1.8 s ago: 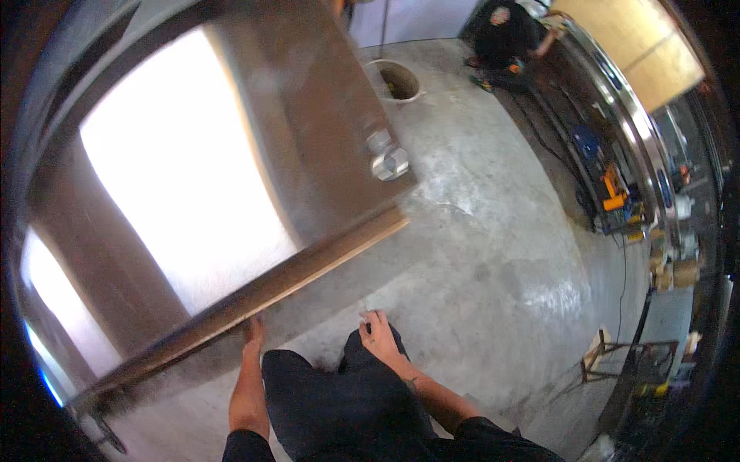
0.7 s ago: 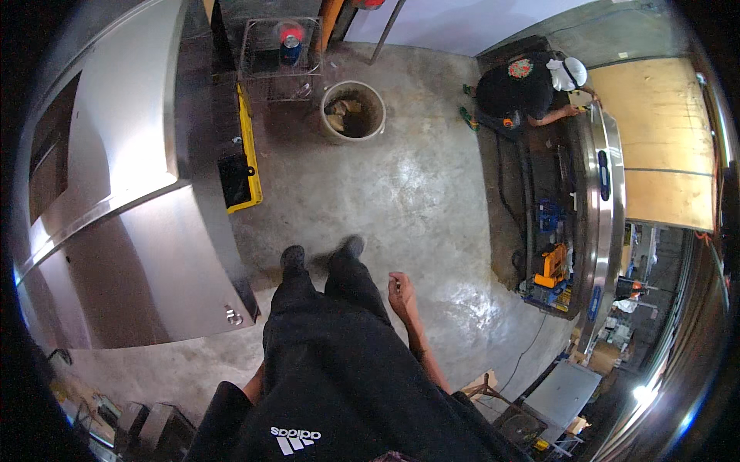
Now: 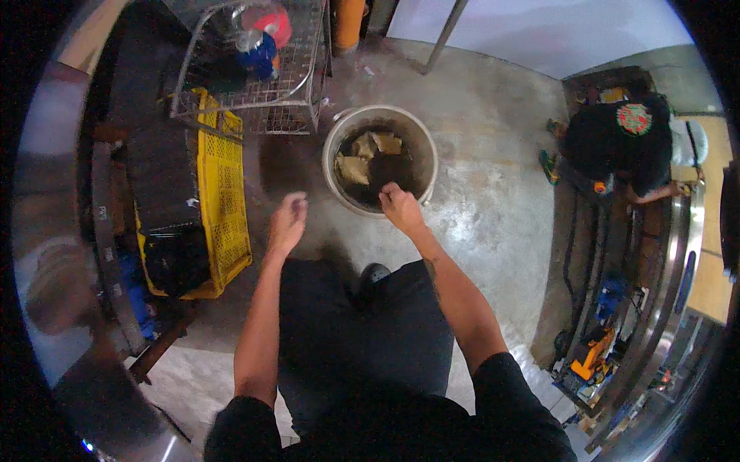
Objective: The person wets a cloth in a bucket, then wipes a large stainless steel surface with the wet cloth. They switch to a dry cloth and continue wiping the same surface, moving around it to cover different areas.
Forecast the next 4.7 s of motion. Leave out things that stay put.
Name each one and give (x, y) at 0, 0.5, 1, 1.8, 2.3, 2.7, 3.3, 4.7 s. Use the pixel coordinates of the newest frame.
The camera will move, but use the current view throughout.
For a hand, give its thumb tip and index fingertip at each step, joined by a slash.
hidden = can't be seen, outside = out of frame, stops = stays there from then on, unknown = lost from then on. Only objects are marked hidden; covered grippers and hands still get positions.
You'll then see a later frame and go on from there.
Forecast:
tan cloth: (364, 155) (370, 154) (379, 153) (390, 160) (389, 158) (380, 169) (384, 163) (373, 158)
left hand: (304, 203)/(301, 196) (337, 173)/(323, 163) (395, 164)/(390, 139) (376, 153)/(383, 136) (372, 137)/(375, 135) (393, 142)/(394, 148) (392, 155)/(374, 149) (384, 139)/(375, 147)
right hand: (384, 200)/(385, 192) (362, 192)/(365, 188) (382, 135)/(389, 137) (406, 151)/(383, 150) (404, 151)/(386, 146) (387, 159)/(375, 157) (370, 180)/(387, 158) (371, 169)/(378, 167)

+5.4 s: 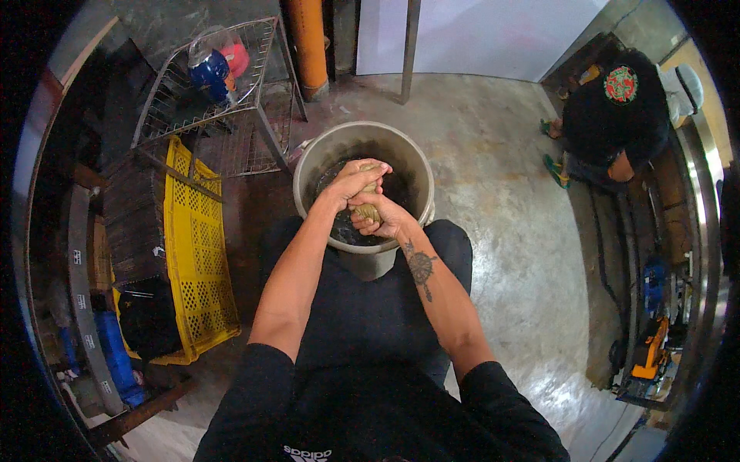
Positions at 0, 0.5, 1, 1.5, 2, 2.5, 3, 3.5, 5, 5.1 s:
tan cloth: (369, 196) (365, 200) (365, 192) (371, 217) (367, 220) (377, 223) (373, 223) (368, 217) (368, 217) (362, 218)
left hand: (386, 165)/(388, 171) (363, 172)/(362, 185) (363, 164)/(360, 147) (361, 199)/(384, 188) (362, 219)/(369, 205) (367, 215)/(372, 204) (368, 217)/(371, 206) (361, 218)/(363, 203) (357, 220)/(358, 216) (357, 222)/(358, 218)
right hand: (350, 197)/(352, 205) (351, 210)/(359, 205) (359, 189)/(356, 194) (352, 218)/(360, 219) (362, 231)/(362, 225) (369, 227)/(371, 226) (367, 231)/(370, 230) (367, 217)/(375, 209) (371, 222)/(376, 207) (371, 223)/(375, 207)

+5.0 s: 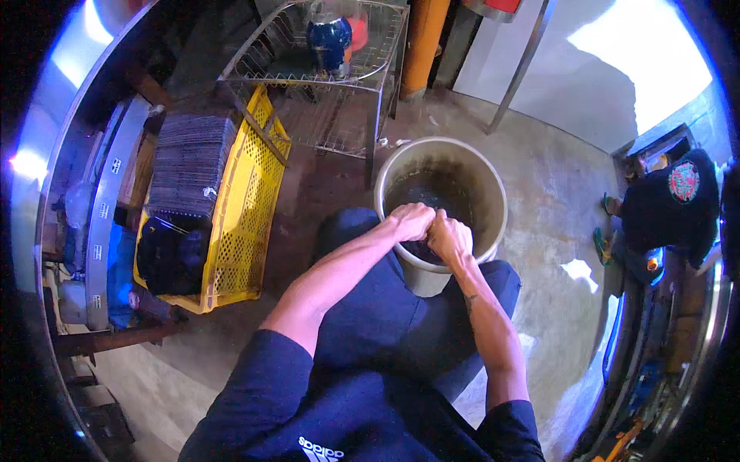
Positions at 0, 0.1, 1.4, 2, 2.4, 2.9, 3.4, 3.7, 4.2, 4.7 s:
tan cloth: (428, 229) (422, 228) (434, 228) (453, 209) (451, 228) (428, 230) (428, 231) (427, 231) (431, 216) (435, 172)
left hand: (417, 229)/(419, 225) (416, 230)/(418, 227) (424, 233)/(421, 230) (435, 215)/(457, 193) (447, 221)/(464, 211) (418, 232)/(417, 229) (411, 235)/(411, 232) (411, 234)/(409, 231) (415, 214)/(416, 205) (420, 186)/(412, 165)
right hand: (429, 235)/(439, 222) (429, 236)/(438, 222) (439, 228)/(442, 217) (447, 225)/(454, 216) (432, 230)/(438, 237) (429, 234)/(432, 233) (430, 237)/(433, 225) (429, 239)/(433, 224) (431, 219)/(444, 195) (419, 228)/(435, 198)

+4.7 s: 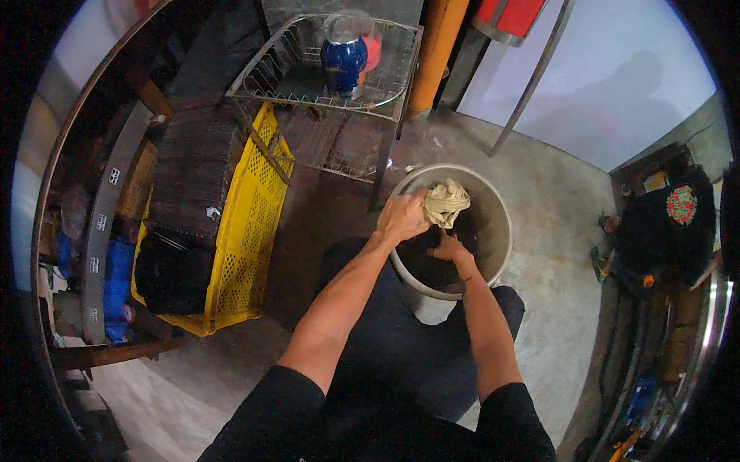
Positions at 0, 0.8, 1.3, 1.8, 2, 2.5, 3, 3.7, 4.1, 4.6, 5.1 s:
small grey cloth: hidden hidden hidden hidden (435, 258) (456, 241) (463, 229) (462, 237) (464, 222) (469, 227) (468, 227)
right hand: (424, 253)/(441, 224) (439, 261)/(440, 247) (431, 270)/(435, 260) (422, 256)/(424, 245) (431, 245)/(429, 225) (461, 217)/(453, 214) (460, 220)/(459, 210) (465, 210)/(459, 218) (460, 208)/(454, 220) (472, 208)/(468, 206) (465, 211)/(461, 210)

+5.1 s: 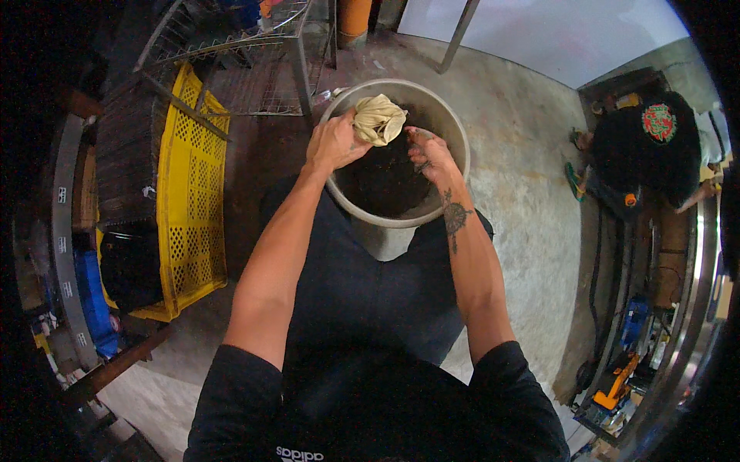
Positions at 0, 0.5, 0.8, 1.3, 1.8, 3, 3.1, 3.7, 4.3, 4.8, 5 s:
tan cloth: (378, 120) (373, 120) (379, 120) (380, 120) (379, 119) (325, 247) (336, 261) hidden hidden hidden hidden
small grey cloth: (420, 148) (421, 145) (426, 145) (424, 145) (420, 143) (483, 132) (497, 129) hidden hidden hidden hidden
left hand: (371, 141)/(353, 111) (367, 142)/(352, 114) (369, 142)/(353, 110) (370, 142)/(353, 112) (371, 142)/(354, 113) (341, 282)/(303, 235) (349, 306)/(304, 255) unknown
right hand: (414, 131)/(409, 130) (423, 118)/(407, 128) (423, 124)/(421, 137) (415, 129)/(412, 126) (418, 122)/(413, 141) (480, 90)/(479, 111) (488, 84)/(488, 105) outside/(529, 24) (515, 253)/(518, 241) unknown

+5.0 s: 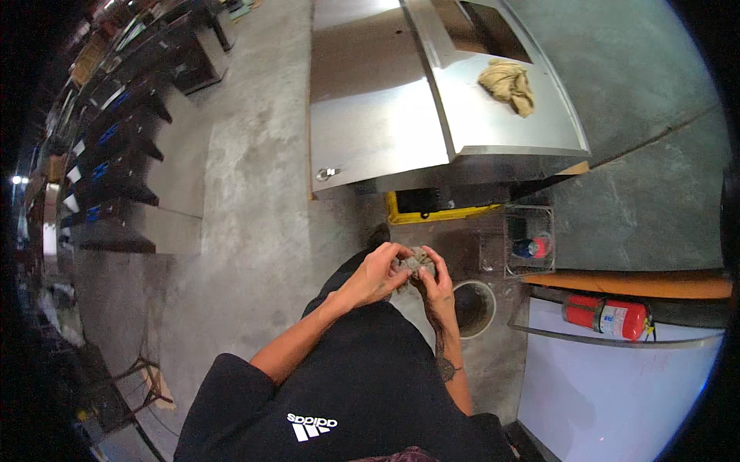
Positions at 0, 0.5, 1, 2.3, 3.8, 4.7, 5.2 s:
small grey cloth: (413, 267) (340, 270) (300, 239) (357, 186) (358, 241) (352, 180) (352, 183)
left hand: (409, 275)/(407, 257) (326, 255)/(326, 254) (286, 219)/(289, 217) (291, 228)/(292, 233) (329, 191)/(326, 174) stops
right hand: (423, 268)/(422, 248) (360, 261)/(361, 264) (324, 227)/(320, 225) (351, 198)/(355, 184) (351, 251)/(358, 247) (348, 198)/(349, 179) (345, 198)/(348, 182)

